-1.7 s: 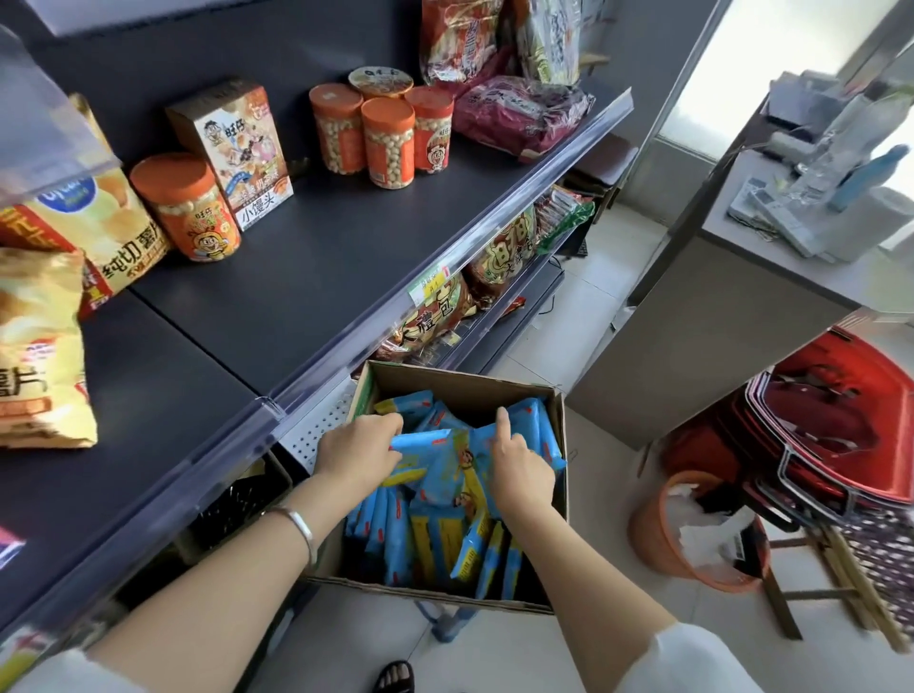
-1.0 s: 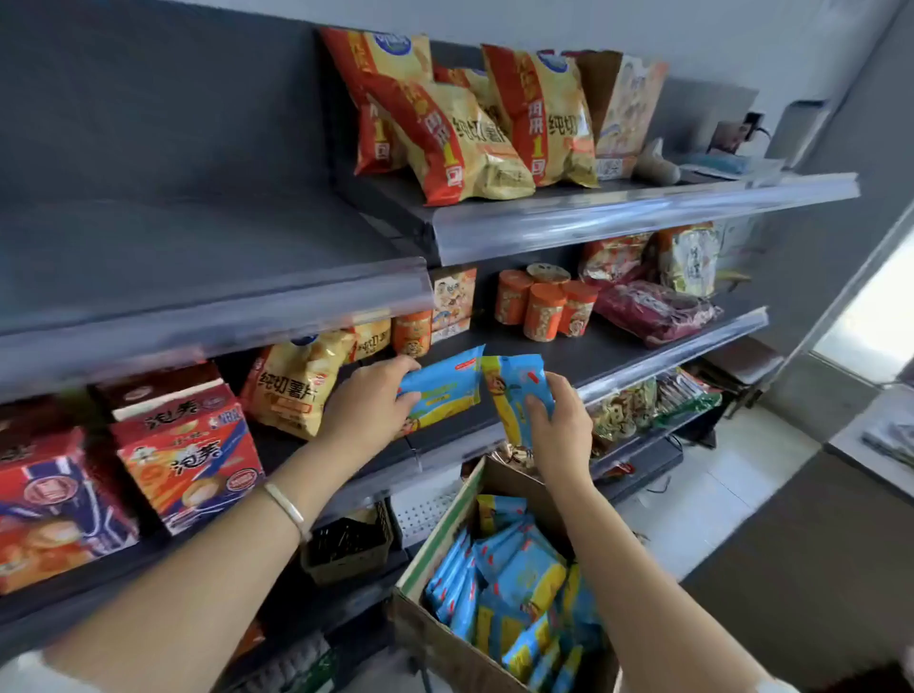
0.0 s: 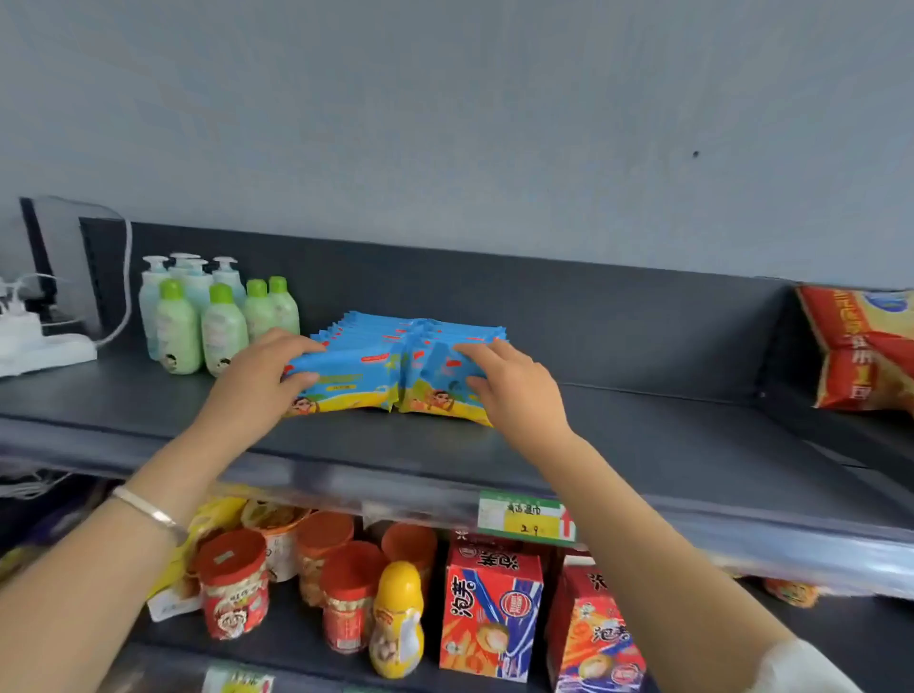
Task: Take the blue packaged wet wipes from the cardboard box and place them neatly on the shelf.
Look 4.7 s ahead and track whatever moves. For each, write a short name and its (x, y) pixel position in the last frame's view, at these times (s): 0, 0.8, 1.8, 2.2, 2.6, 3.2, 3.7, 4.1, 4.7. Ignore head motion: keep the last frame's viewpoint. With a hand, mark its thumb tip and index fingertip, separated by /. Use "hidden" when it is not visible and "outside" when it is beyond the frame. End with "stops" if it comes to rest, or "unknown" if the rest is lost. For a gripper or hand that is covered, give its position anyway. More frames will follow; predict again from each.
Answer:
left hand: (308, 378)/(319, 353) (334, 363)/(344, 337) (452, 420)/(461, 384) (834, 643)/(829, 611) outside outside outside outside outside
right hand: (474, 373)/(459, 341) (431, 388)/(433, 352) (512, 403)/(516, 384) outside outside outside outside outside outside

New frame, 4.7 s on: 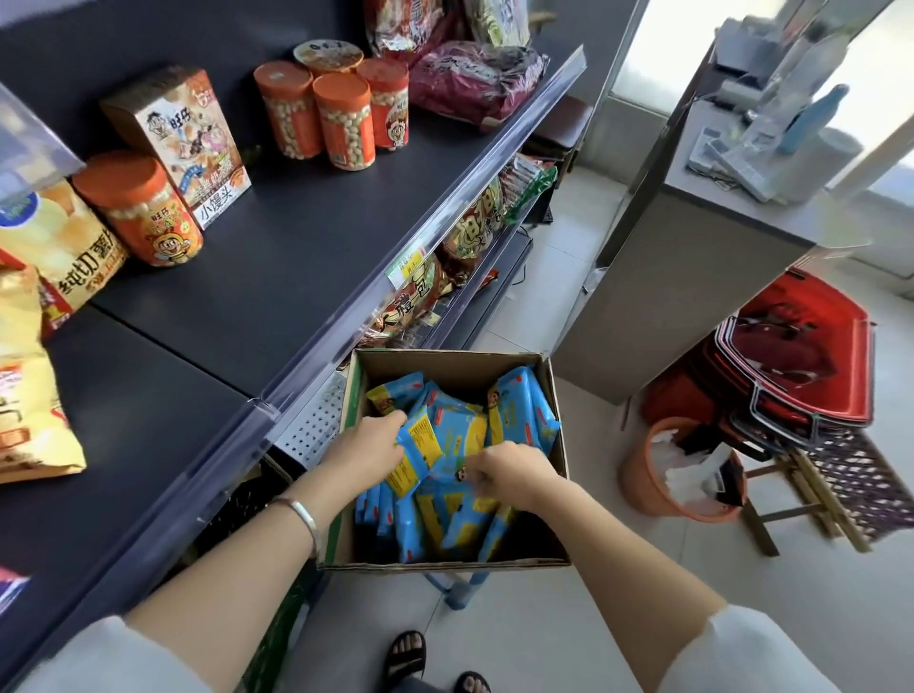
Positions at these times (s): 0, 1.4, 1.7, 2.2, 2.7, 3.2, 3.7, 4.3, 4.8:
blue wet wipes pack: (411, 451) (408, 493) (408, 490) (404, 502) (183, 528) hidden hidden hidden hidden
blue wet wipes pack: hidden (457, 450) (460, 448) (470, 452) (332, 424) hidden hidden hidden hidden
left hand: (394, 438)/(395, 434) (399, 481)/(395, 432) (401, 466)/(390, 421) (396, 477)/(392, 456) (156, 514)/(110, 460) unknown
right hand: (478, 483)/(483, 481) (463, 461)/(431, 400) (459, 440)/(435, 391) (478, 426)/(465, 425) (350, 402)/(352, 373) unknown

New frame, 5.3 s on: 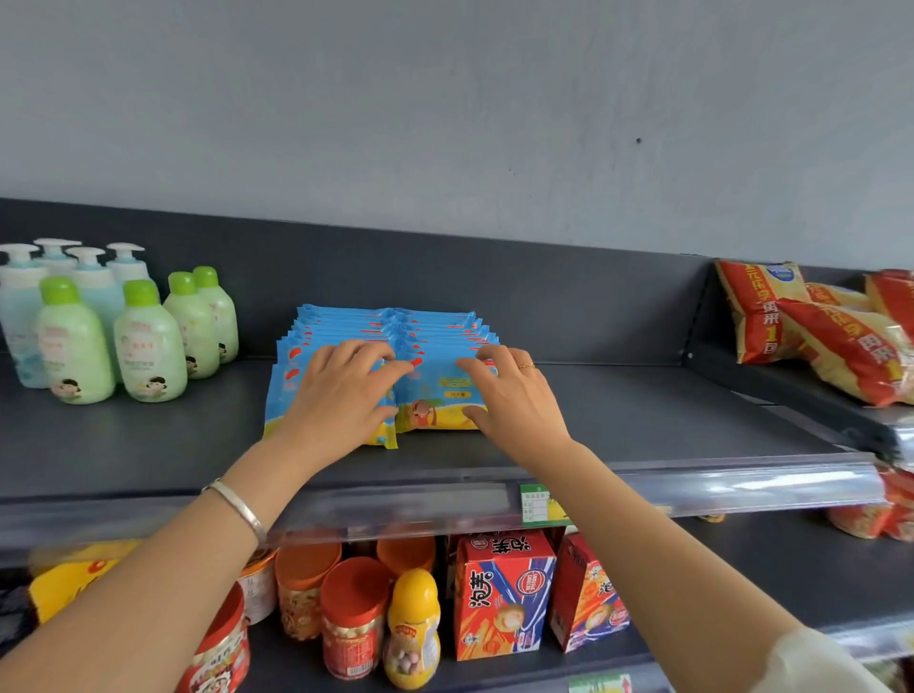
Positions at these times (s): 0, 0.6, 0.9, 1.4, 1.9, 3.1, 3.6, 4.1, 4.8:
blue wet wipes pack: (331, 404) (338, 447) (319, 453) (321, 408) (328, 389) (337, 390) (337, 391) (334, 384) (335, 394)
blue wet wipes pack: (450, 393) (449, 392) (449, 391) (453, 392) (448, 391) (459, 441) (457, 406) (452, 382) (456, 389)
left hand: (383, 421)/(401, 375) (387, 434)/(371, 401) (373, 452)/(359, 410) (356, 404)/(353, 347) (325, 377)/(328, 335) (351, 418)/(364, 357) (361, 420)/(383, 368) (372, 412)/(390, 361) (460, 410)/(470, 375)
right hand: (466, 403)/(461, 356) (442, 424)/(435, 374) (432, 417)/(427, 368) (358, 425)/(360, 353) (383, 399)/(380, 355) (417, 444)/(420, 401) (424, 423)/(434, 360) (431, 420)/(435, 365) (500, 411)/(503, 375)

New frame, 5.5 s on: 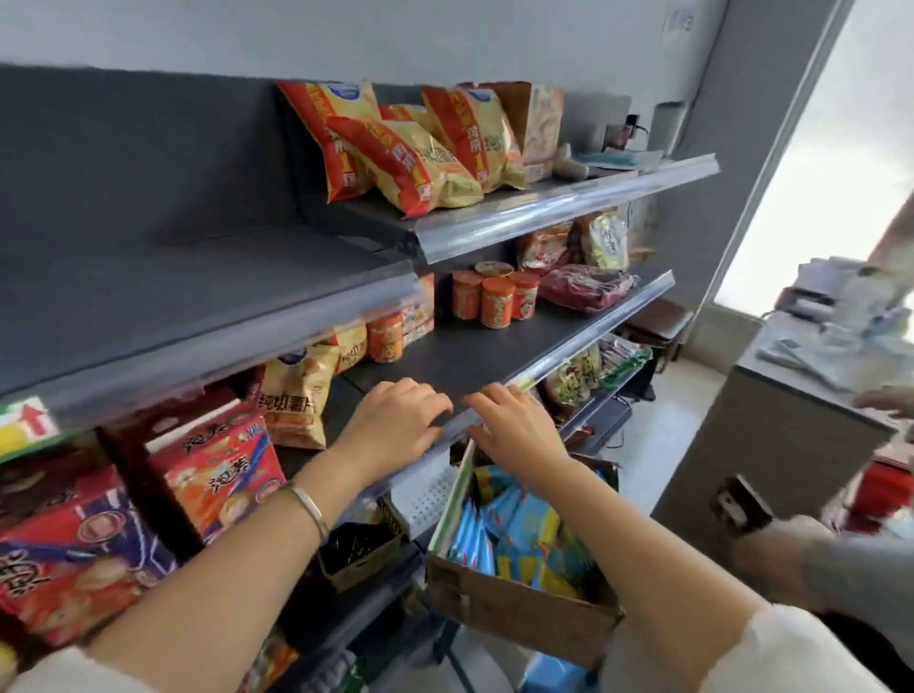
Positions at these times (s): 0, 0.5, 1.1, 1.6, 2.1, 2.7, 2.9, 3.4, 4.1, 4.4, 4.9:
blue wet wipes pack: hidden hidden (506, 480) (508, 494) (520, 508) (523, 505) (512, 484) (466, 387) outside outside outside
blue wet wipes pack: hidden hidden hidden (525, 537) (539, 538) (542, 536) (534, 514) (478, 417) outside outside outside
left hand: (436, 436)/(440, 419) (513, 476)/(516, 462) (493, 493)/(496, 485) (484, 496)/(491, 492) (514, 512)/(507, 502) (518, 508)/(510, 503) (502, 480)/(497, 472) (448, 376)/(446, 366) outside outside outside
right hand: (473, 432)/(469, 406) (555, 499)/(552, 475) (540, 525)/(524, 496) (529, 519)/(509, 506) (569, 529)/(557, 527) (572, 522)/(562, 523) (556, 489)/(540, 493) (498, 398)/(485, 384) outside outside outside

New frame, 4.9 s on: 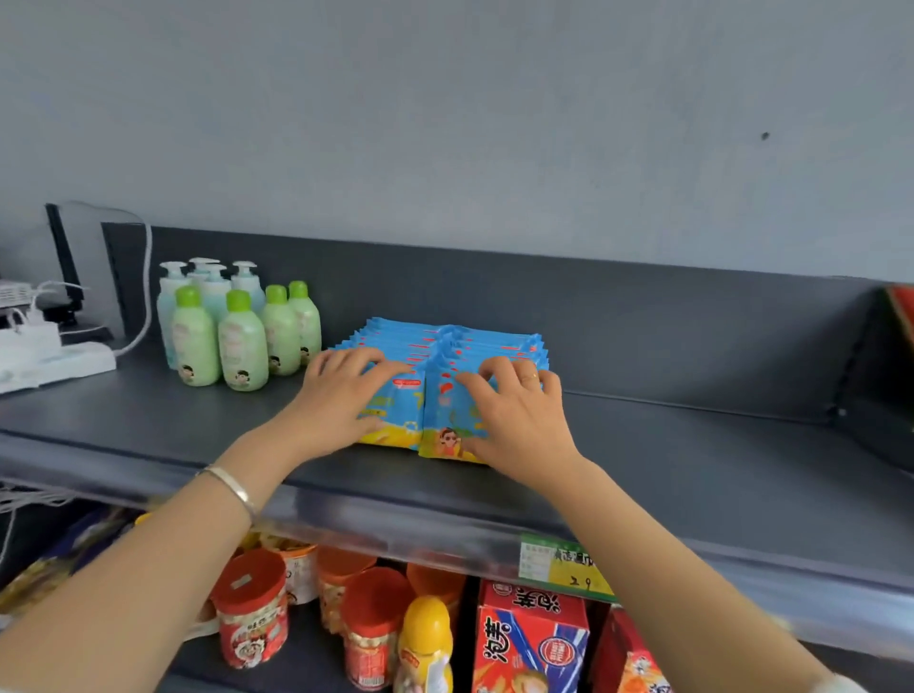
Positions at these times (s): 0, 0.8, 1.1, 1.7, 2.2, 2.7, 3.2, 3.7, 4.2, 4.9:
left hand: (386, 412)/(410, 355) (392, 419)/(424, 356) (370, 393)/(413, 350) (410, 440)/(411, 362) (403, 430)/(401, 353) (510, 481)/(526, 436) outside outside outside outside
right hand: (471, 449)/(472, 388) (477, 463)/(485, 388) (491, 466)/(502, 395) (486, 453)/(487, 400) (478, 449)/(481, 397) (560, 518)/(563, 481) outside outside outside outside

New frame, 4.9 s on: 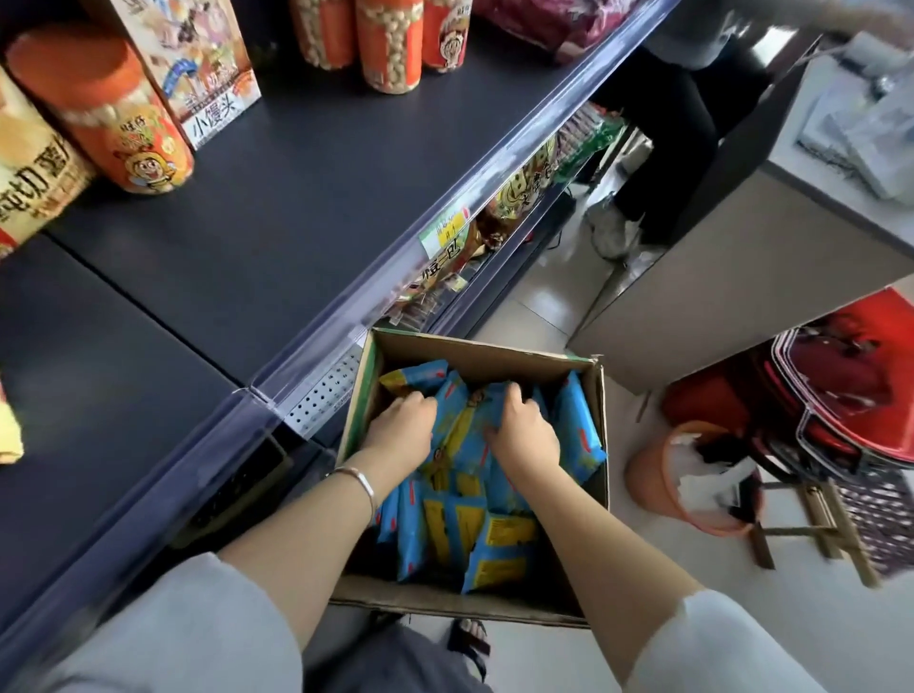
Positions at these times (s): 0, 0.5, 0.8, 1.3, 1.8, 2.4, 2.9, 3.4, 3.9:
blue wet wipes pack: (444, 412) (450, 408) (438, 401) (363, 412) hidden hidden hidden hidden hidden
blue wet wipes pack: (478, 429) (484, 429) (493, 418) (493, 394) hidden hidden hidden hidden hidden
left hand: (423, 424)/(426, 414) (428, 412)/(429, 380) (419, 405)/(416, 379) (330, 430)/(302, 390) unknown
right hand: (499, 423)/(511, 384) (500, 420)/(512, 368) (512, 412)/(518, 346) (530, 396)/(526, 373) unknown

